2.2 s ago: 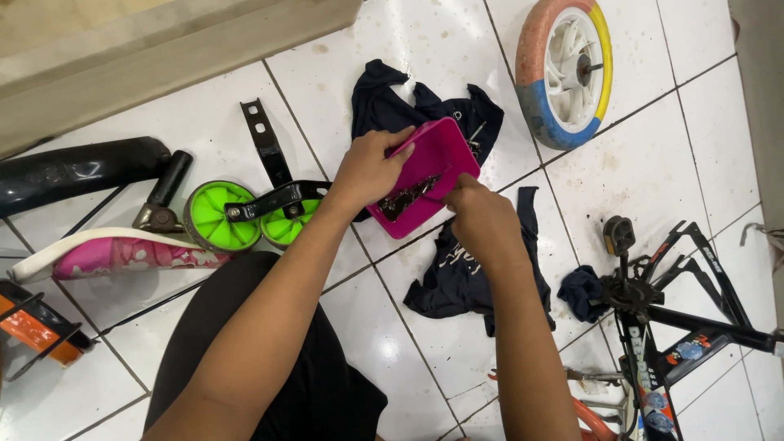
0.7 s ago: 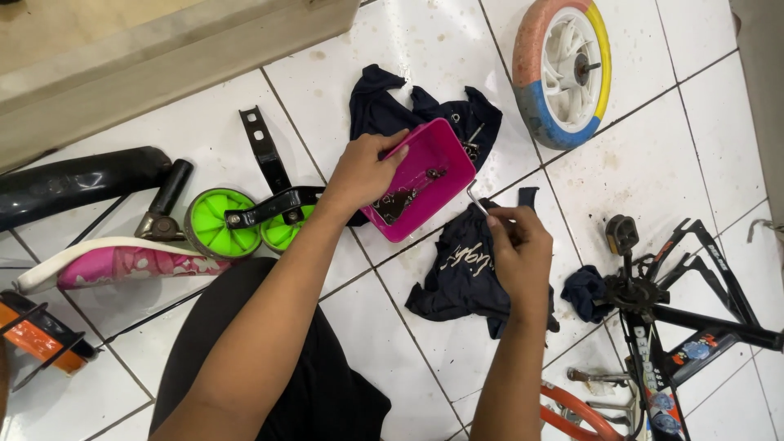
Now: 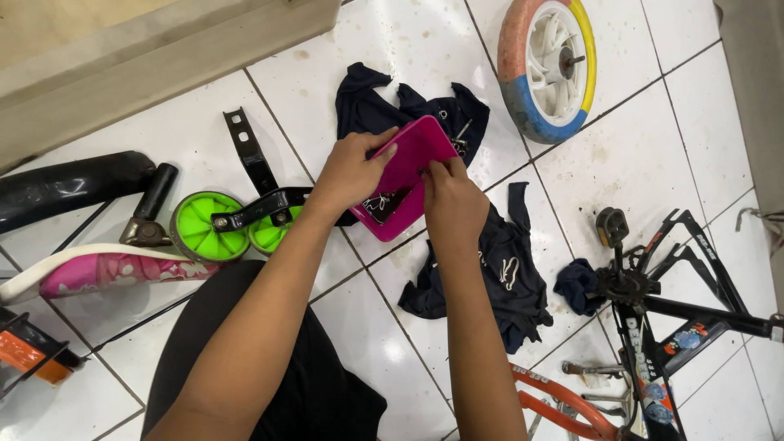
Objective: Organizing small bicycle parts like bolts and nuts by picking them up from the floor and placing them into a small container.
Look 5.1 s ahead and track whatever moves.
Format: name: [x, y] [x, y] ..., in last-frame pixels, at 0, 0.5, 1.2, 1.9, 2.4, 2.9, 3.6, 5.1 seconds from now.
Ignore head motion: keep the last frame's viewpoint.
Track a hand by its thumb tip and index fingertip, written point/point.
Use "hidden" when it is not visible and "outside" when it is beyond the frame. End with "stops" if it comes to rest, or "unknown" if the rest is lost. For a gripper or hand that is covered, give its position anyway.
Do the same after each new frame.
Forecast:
pink plastic container: [403, 176] [405, 178] [406, 180] [401, 168] [408, 164] [417, 166] [413, 176] [425, 174]
silver hex key: hidden hidden [469, 234] [469, 234] [469, 234] [469, 227] [465, 225] [462, 219]
left hand: [398, 153]/[401, 138] [397, 151]/[400, 137] [400, 151]/[403, 137] [388, 138]/[386, 125] [399, 136]/[398, 126] [402, 147]/[409, 146] [399, 150]/[405, 153] [423, 149]/[423, 137]
right hand: [428, 176]/[431, 168] [430, 177]/[429, 178] [428, 172]/[425, 173] [461, 152]/[469, 150] [469, 160]/[478, 151] [466, 238]/[469, 229] [468, 239]/[466, 232] [463, 237]/[455, 220]

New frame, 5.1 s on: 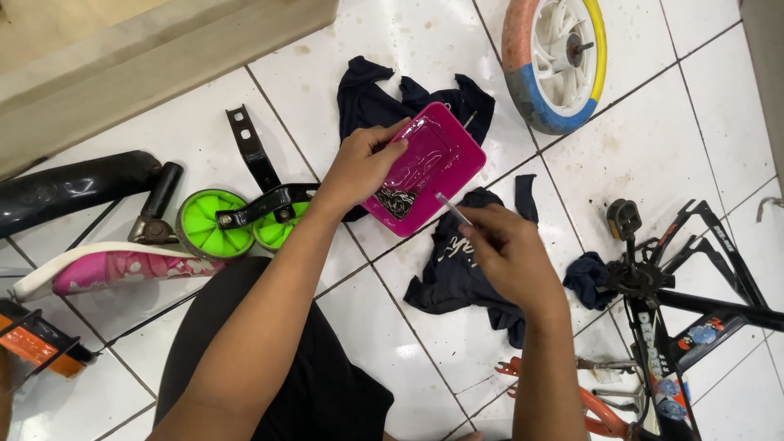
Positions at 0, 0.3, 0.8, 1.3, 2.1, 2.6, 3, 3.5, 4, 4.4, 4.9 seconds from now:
pink plastic container: [423, 168] [422, 171] [416, 174] [413, 176] [411, 176] [411, 175] [409, 176] [410, 160] [358, 119] [372, 131] [339, 115]
silver hex key: [457, 213] [415, 224] [434, 202] [444, 193] hidden hidden hidden hidden [472, 235] stops
small metal washer: hidden hidden [420, 185] [429, 167] [426, 166] [430, 169] [442, 168] hidden hidden hidden hidden
left hand: [419, 143]/[421, 130] [417, 144]/[418, 135] [412, 147]/[412, 134] [413, 146]/[412, 140] [411, 147]/[410, 139] [412, 152]/[411, 143] [409, 152]/[409, 144] [385, 143]/[394, 134] [318, 113]/[335, 117] [337, 125]/[337, 116] [298, 105]/[302, 90]
right hand: [463, 231]/[454, 214] [427, 226]/[413, 228] [465, 219]/[447, 216] [462, 203]/[450, 197] [459, 204]/[467, 200] [440, 174]/[444, 175] [450, 171]/[455, 174] [485, 157]/[481, 155] [426, 213]/[420, 209] [423, 219]/[416, 217] [416, 219]/[412, 216]

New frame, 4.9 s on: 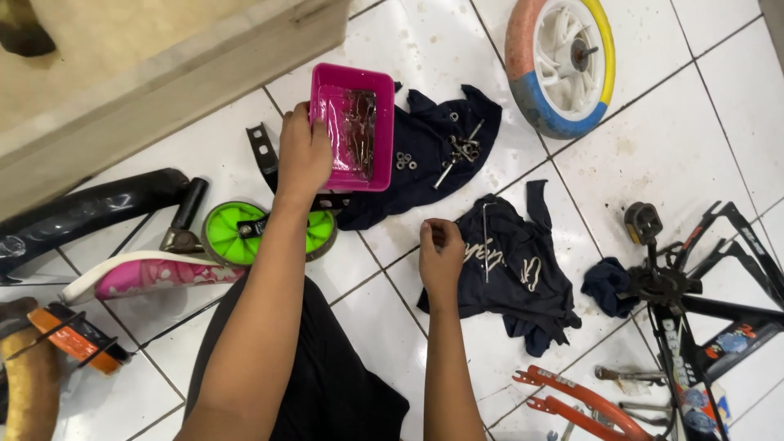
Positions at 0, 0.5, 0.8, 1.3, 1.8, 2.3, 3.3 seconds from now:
pink plastic container: [350, 127] [316, 112] [325, 116] [315, 119] [327, 128] [339, 136] [330, 289]
plain navy cloth with small metal parts: [421, 153] [421, 139] [430, 144] [436, 143] [433, 146] [439, 160] [448, 309]
left hand: [314, 120]/[318, 107] [284, 113]/[288, 93] [293, 120]/[295, 97] [299, 135]/[282, 104] [307, 140]/[296, 112] [323, 142]/[295, 110] outside
right hand: [428, 225]/[425, 221] [366, 182]/[357, 175] [402, 195]/[394, 187] [401, 188]/[427, 167] [388, 166]/[385, 142] [385, 206]/[394, 179] outside/[511, 426]

